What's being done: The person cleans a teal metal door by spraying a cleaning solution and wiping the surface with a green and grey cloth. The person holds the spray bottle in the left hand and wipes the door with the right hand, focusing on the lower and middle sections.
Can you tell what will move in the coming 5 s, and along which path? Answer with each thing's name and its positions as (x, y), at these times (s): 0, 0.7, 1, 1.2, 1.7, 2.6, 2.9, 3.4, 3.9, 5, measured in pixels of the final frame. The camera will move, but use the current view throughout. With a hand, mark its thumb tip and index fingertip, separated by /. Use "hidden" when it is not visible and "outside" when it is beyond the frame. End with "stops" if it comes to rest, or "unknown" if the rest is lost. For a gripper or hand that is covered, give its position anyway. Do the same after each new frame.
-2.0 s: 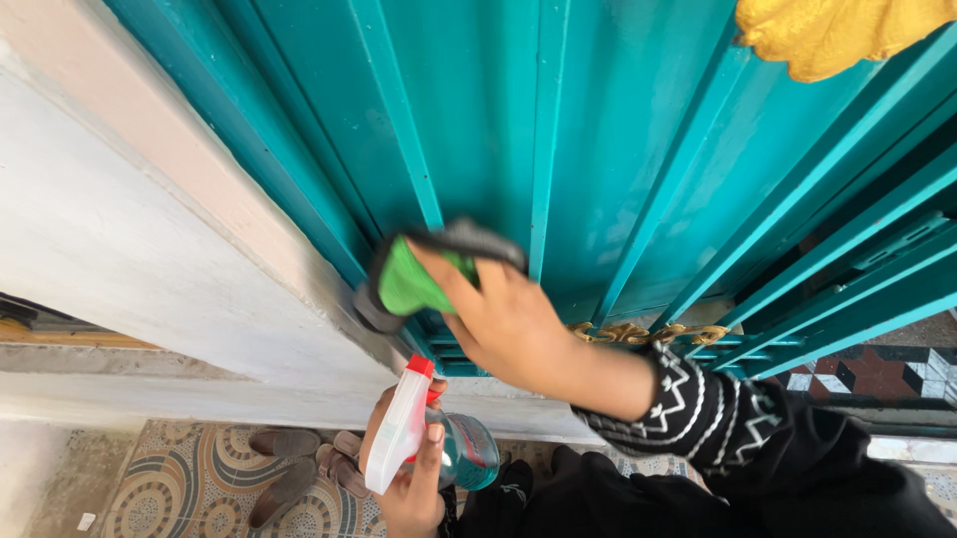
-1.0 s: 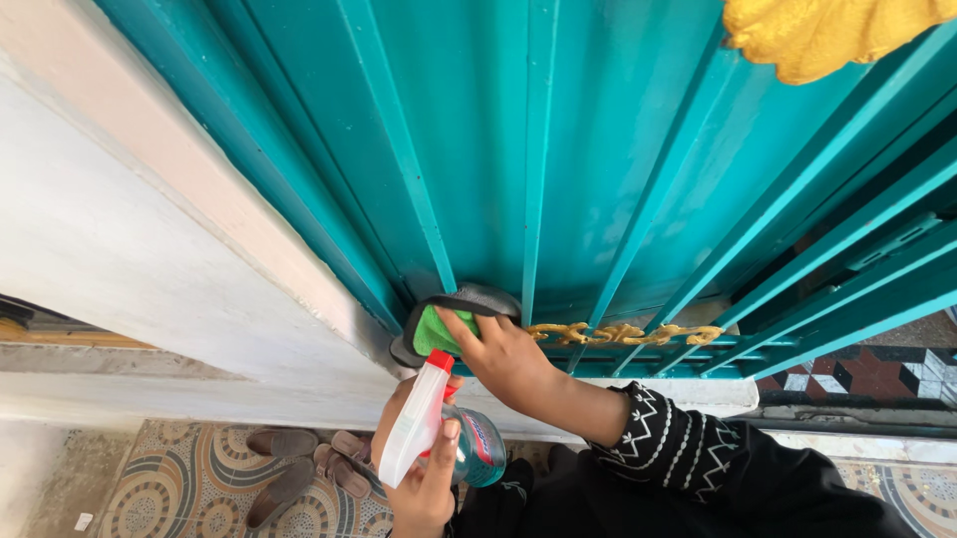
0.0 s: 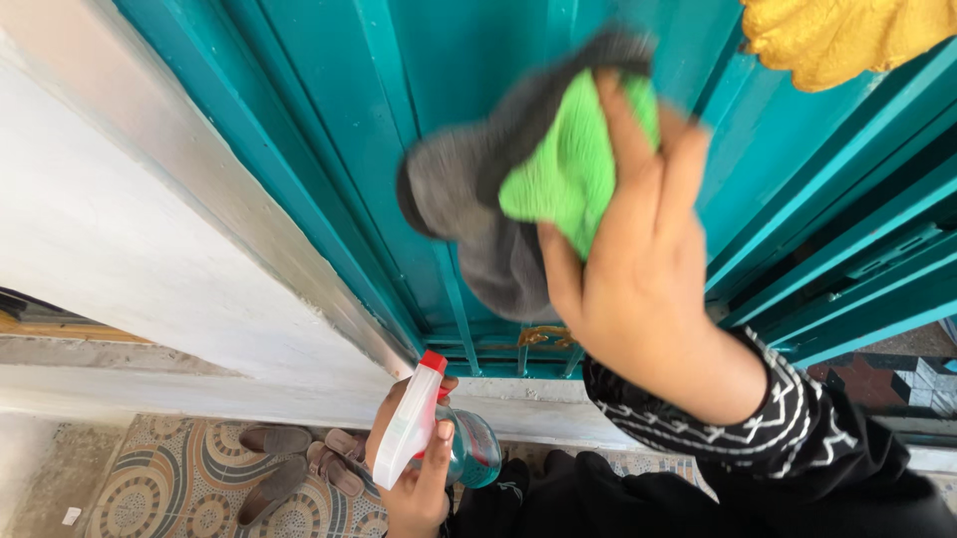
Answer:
green and grey cloth: (531, 179) (528, 288) (513, 190) (532, 290) (548, 351) (553, 358) (529, 311) (536, 140) (512, 332) (531, 301)
spray bottle with red nozzle: (440, 427) (452, 425) (450, 429) (453, 417) (488, 370) (478, 377) (458, 407) (448, 416) (454, 411) (457, 413)
left hand: (446, 421)/(427, 374) (458, 422)/(446, 378) (459, 424)/(442, 375) (463, 416)/(451, 367) (503, 365)/(500, 336) (489, 369)/(480, 328) (469, 397)/(457, 359) (459, 412)/(445, 367) (466, 406)/(458, 366) (466, 411)/(456, 366)
right hand: (558, 223)/(620, 103) (550, 299)/(581, 198) (544, 225)/(592, 88) (558, 309)/(570, 224) (576, 387)/(572, 322) (564, 375)/(578, 311) (539, 326)/(560, 251) (550, 170)/(631, 59) (526, 350)/(546, 299) (555, 339)/(565, 294)

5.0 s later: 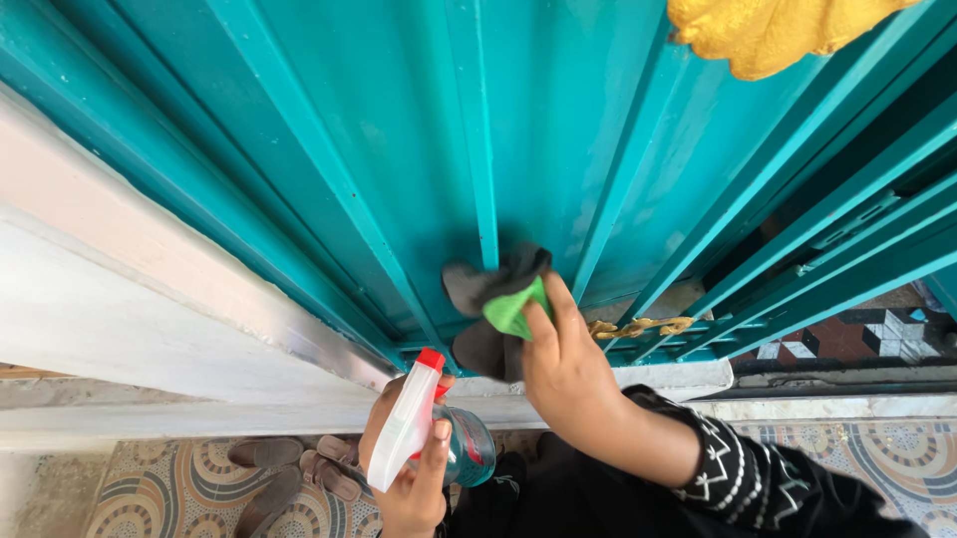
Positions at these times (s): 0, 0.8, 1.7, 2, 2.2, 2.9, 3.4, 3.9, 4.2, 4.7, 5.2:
green and grey cloth: (501, 303) (547, 178) (525, 83) (509, 189) (505, 253) (503, 188) (508, 153) (545, 215) (523, 135) (516, 211) (503, 226)
spray bottle with red nozzle: (434, 426) (446, 425) (461, 430) (462, 430) (465, 430) (457, 429) (447, 439) (452, 441) (441, 455) stops
left hand: (443, 424)/(430, 377) (458, 425)/(443, 376) (475, 430)/(461, 379) (477, 429)/(465, 380) (479, 429)/(466, 380) (470, 428)/(455, 378) (465, 439)/(446, 391) (465, 442)/(450, 394) (457, 453)/(441, 407) stops
right hand: (529, 339)/(534, 294) (494, 283)/(534, 208) (455, 250)/(523, 111) (467, 299)/(507, 197) (485, 340)/(507, 260) (514, 282)/(520, 229) (545, 255)/(528, 201) (534, 280)/(526, 243) (478, 221)/(554, 125) (503, 306)/(501, 260) (515, 276)/(526, 242)

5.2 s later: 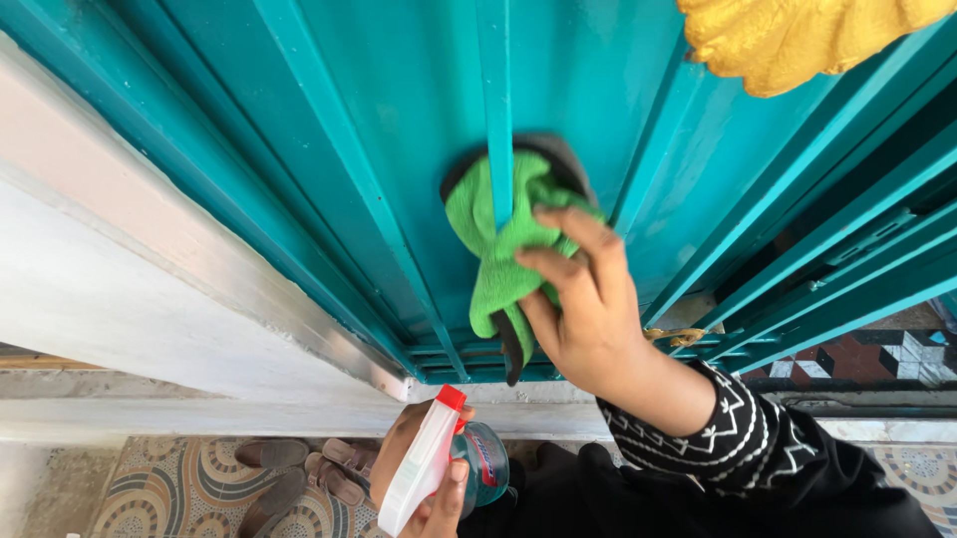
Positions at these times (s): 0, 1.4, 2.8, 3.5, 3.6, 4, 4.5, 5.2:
green and grey cloth: (516, 232) (511, 273) (503, 277) (513, 118) (497, 121) (520, 291) (536, 295) (539, 294)
spray bottle with red nozzle: (447, 457) (428, 449) (446, 447) (440, 460) (443, 461) (442, 457) (441, 457) (443, 427)
left hand: (460, 458)/(446, 408) (442, 448)/(429, 408) (462, 448)/(451, 398) (460, 457)/(445, 407) (462, 457)/(446, 407) (462, 457)/(451, 408) (461, 456)/(448, 407) (457, 425)/(447, 373)
right hand: (526, 282)/(538, 248) (493, 310)/(522, 268) (490, 319)/(507, 280) (484, 201)/(527, 126) (474, 194)/(526, 121) (501, 334)/(516, 294) (525, 358)/(539, 319) (529, 338)/(549, 288)

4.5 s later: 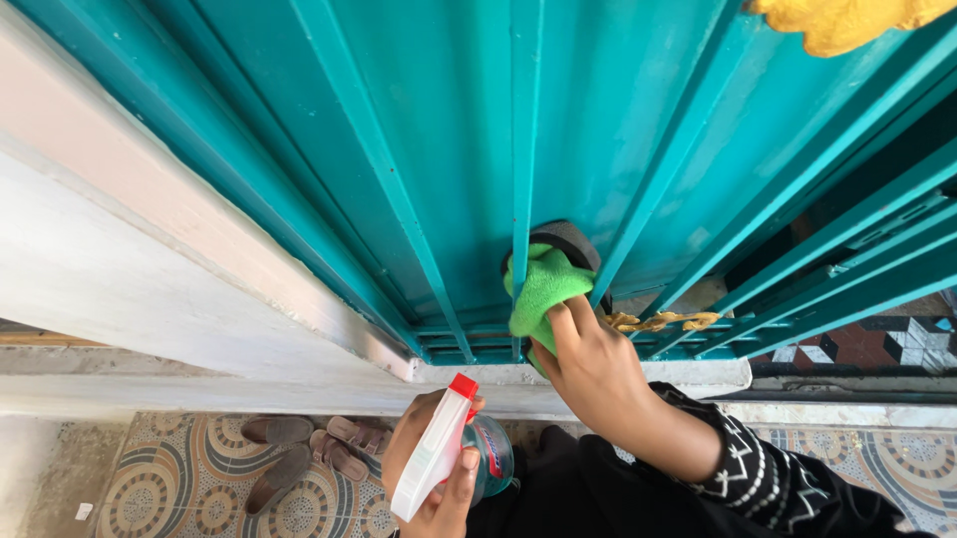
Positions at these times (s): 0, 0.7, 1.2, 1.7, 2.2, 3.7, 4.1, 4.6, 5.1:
green and grey cloth: (549, 284) (557, 283) (562, 178) (561, 272) (720, 215) (639, 233) (607, 290) (661, 115) (609, 132)
spray bottle with red nozzle: (455, 448) (458, 418) (453, 348) (503, 342) (518, 385) (561, 409) (567, 401) (536, 399) (538, 402)
left hand: (476, 447)/(461, 397) (473, 417)/(461, 363) (481, 335)/(458, 284) (537, 338)/(531, 287) (556, 386)/(546, 324) (597, 419)/(589, 357) (600, 409)/(595, 354) (568, 400)/(556, 347) (568, 399)/(557, 349)
right hand: (537, 348)/(552, 309) (545, 328)/(568, 277) (508, 231)/(578, 149) (535, 310)/(564, 269) (704, 272)/(775, 231) (600, 246)/(652, 213) (575, 310)/(612, 289) (617, 164)/(692, 93) (616, 137)/(675, 74)

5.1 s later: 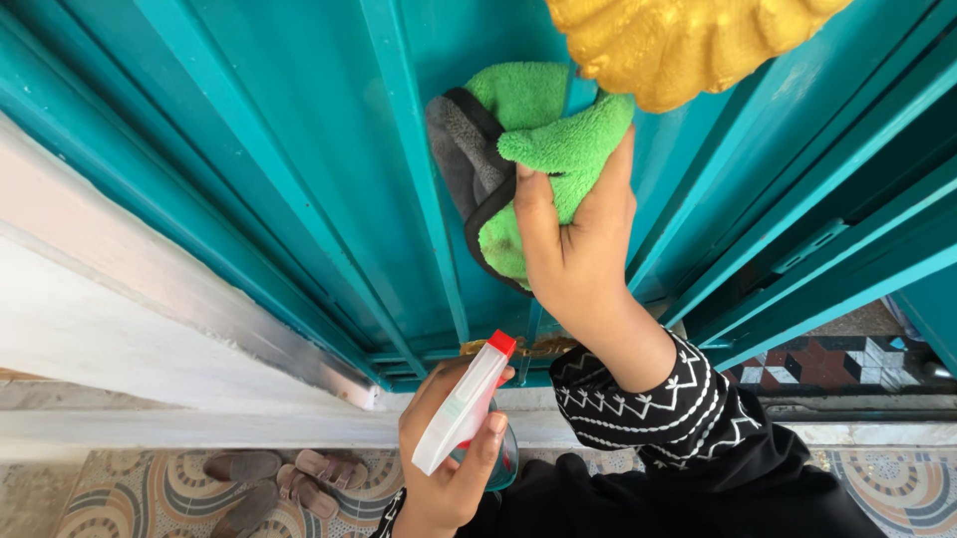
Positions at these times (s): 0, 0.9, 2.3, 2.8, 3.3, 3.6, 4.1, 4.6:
green and grey cloth: (520, 161) (530, 298) (535, 292) (566, 191) (516, 228) (519, 304) (524, 299) (541, 180)
left hand: (500, 415)/(495, 366) (500, 418)/(497, 371) (502, 421)/(499, 373) (483, 424)/(480, 375) (477, 421)/(472, 372) (481, 419)/(480, 374) (483, 425)/(482, 379) (479, 418)/(475, 370)
right hand: (527, 166)/(575, 108) (515, 330)/(524, 299) (516, 322)/(526, 296) (549, 248)/(558, 197) (527, 246)/(542, 181) (520, 326)/(528, 293) (520, 329)/(537, 286) (536, 194)/(567, 121)

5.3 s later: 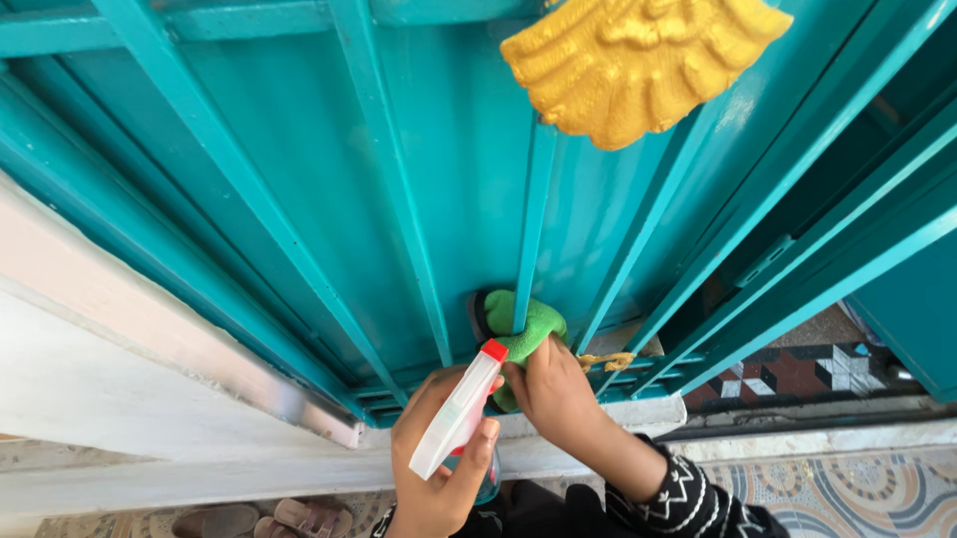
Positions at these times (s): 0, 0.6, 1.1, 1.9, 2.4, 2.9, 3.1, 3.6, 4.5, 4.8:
green and grey cloth: (519, 329) (569, 186) (529, 193) (531, 210) (513, 327) (538, 258) (544, 174) (520, 284) (519, 358) (448, 239)
spray bottle with red nozzle: (464, 423) (431, 446) (434, 458) (443, 465) (439, 463) (429, 469) (424, 472) (429, 464) (416, 480) (399, 494)
left hand: (489, 424)/(486, 376) (459, 442)/(446, 396) (457, 454)/(446, 404) (470, 459)/(456, 410) (465, 457)/(455, 409) (452, 465)/(443, 416) (448, 468)/(437, 417) (455, 459)/(444, 412) (437, 474)/(422, 424) (420, 484)/(403, 436)
right hand: (508, 369)/(515, 336) (526, 231)/(551, 189) (493, 230)/(498, 193) (504, 245)/(516, 206) (503, 353)/(507, 325) (506, 302)/(505, 269) (503, 220)/(574, 159) (493, 308)/(517, 269) (499, 385)/(515, 348) (407, 267)/(456, 214)

